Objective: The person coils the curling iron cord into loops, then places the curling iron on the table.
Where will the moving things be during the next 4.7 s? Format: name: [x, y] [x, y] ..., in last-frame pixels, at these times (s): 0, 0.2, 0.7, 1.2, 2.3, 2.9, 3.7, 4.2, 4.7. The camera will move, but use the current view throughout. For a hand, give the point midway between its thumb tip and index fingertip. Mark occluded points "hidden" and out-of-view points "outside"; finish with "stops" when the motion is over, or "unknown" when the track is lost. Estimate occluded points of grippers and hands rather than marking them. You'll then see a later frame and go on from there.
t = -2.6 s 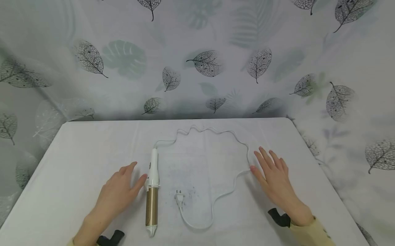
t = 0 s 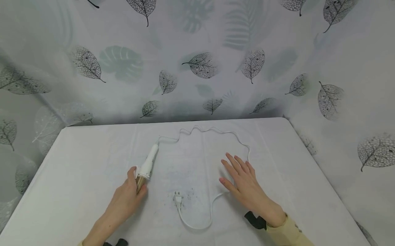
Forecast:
white and gold curling iron with cord: [143, 178] [140, 174] [144, 171] [150, 173] [165, 185] [169, 194] [167, 189] [163, 180] [160, 173]
left hand: [142, 177] [137, 176] [139, 178] [148, 180] [158, 194] [156, 205] [154, 201] [154, 193] [150, 188]
right hand: [223, 171] [223, 171] [222, 170] [217, 166] [207, 176] [204, 172] [198, 170] [197, 172] [199, 174]

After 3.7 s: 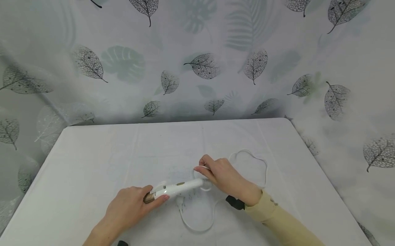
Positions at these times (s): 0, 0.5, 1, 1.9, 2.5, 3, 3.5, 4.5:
white and gold curling iron with cord: [169, 190] [165, 181] [162, 174] [159, 171] [159, 172] [163, 179] [166, 186] [171, 194]
left hand: [156, 202] [156, 194] [152, 189] [148, 185] [148, 186] [151, 192] [153, 198] [158, 204]
right hand: [201, 171] [199, 173] [202, 175] [205, 178] [201, 180] [201, 179] unknown

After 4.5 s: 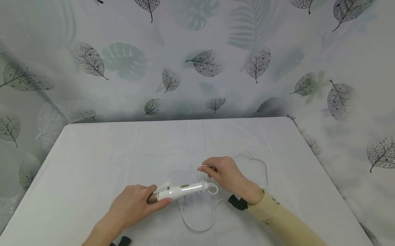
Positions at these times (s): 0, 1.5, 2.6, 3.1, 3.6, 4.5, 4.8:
white and gold curling iron with cord: [173, 193] [169, 176] [165, 170] [162, 169] [164, 172] [168, 181] [168, 186]
left hand: [160, 203] [160, 189] [158, 183] [155, 182] [156, 186] [158, 193] [156, 197]

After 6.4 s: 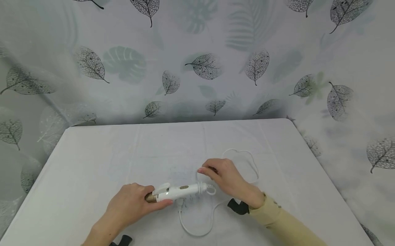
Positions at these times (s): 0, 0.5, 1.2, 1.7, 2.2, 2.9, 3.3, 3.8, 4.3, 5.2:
white and gold curling iron with cord: [172, 193] [171, 191] [166, 180] [164, 177] [163, 175] [161, 173] [165, 179] [172, 189] [174, 196] [173, 197]
left hand: [159, 205] [161, 203] [156, 193] [153, 191] [153, 189] [153, 189] [155, 194] [162, 201] [161, 206] [160, 208]

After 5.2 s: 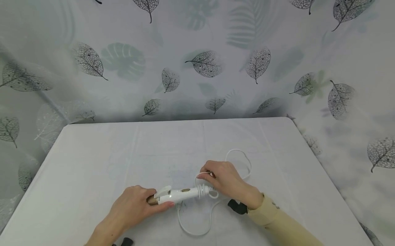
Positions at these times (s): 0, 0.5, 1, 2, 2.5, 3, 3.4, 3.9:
white and gold curling iron with cord: [173, 196] [172, 192] [170, 184] [165, 176] [165, 173] [164, 173] [164, 172] [167, 177]
left hand: [161, 207] [161, 204] [160, 197] [156, 191] [157, 189] [157, 188] [156, 188] [157, 192]

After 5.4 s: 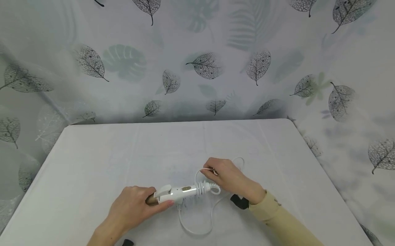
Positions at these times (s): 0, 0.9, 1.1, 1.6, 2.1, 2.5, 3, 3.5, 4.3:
white and gold curling iron with cord: [174, 194] [175, 194] [175, 194] [172, 188] [169, 181] [168, 180] [167, 177] [166, 177] [168, 182]
left hand: [161, 207] [162, 206] [162, 206] [161, 201] [158, 196] [158, 195] [157, 193] [157, 193] [158, 198]
right hand: [205, 174] [204, 179] [202, 182] [199, 187] [198, 183] [198, 183] [200, 185] [199, 185] [200, 180]

